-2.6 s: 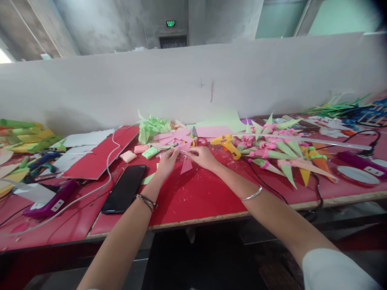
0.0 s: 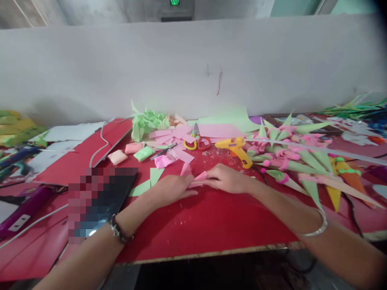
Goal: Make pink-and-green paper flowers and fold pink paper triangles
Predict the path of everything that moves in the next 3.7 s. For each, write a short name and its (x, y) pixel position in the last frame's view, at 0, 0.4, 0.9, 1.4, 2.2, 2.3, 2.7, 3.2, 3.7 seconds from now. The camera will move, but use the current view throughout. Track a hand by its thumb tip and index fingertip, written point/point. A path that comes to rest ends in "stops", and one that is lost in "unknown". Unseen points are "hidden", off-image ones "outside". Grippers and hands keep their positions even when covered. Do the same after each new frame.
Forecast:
pleated pink paper piece: (200, 177) (207, 185) (207, 186) (206, 187) (205, 180) (205, 179) (208, 178) (207, 179) (205, 184)
left hand: (197, 190)/(190, 189) (196, 190)/(191, 199) (197, 188)/(196, 204) (196, 180)/(194, 199) (130, 184)/(129, 164) (136, 181)/(134, 159) (204, 184)/(200, 185) (197, 176)/(196, 192) (197, 174)/(195, 192)
right hand: (202, 182)/(204, 188) (203, 189)/(197, 192) (202, 188)/(201, 195) (205, 187)/(200, 188) (206, 182)/(195, 180) (205, 182)/(195, 179) (205, 183)/(196, 184) (205, 184)/(197, 185) (210, 178)/(203, 179)

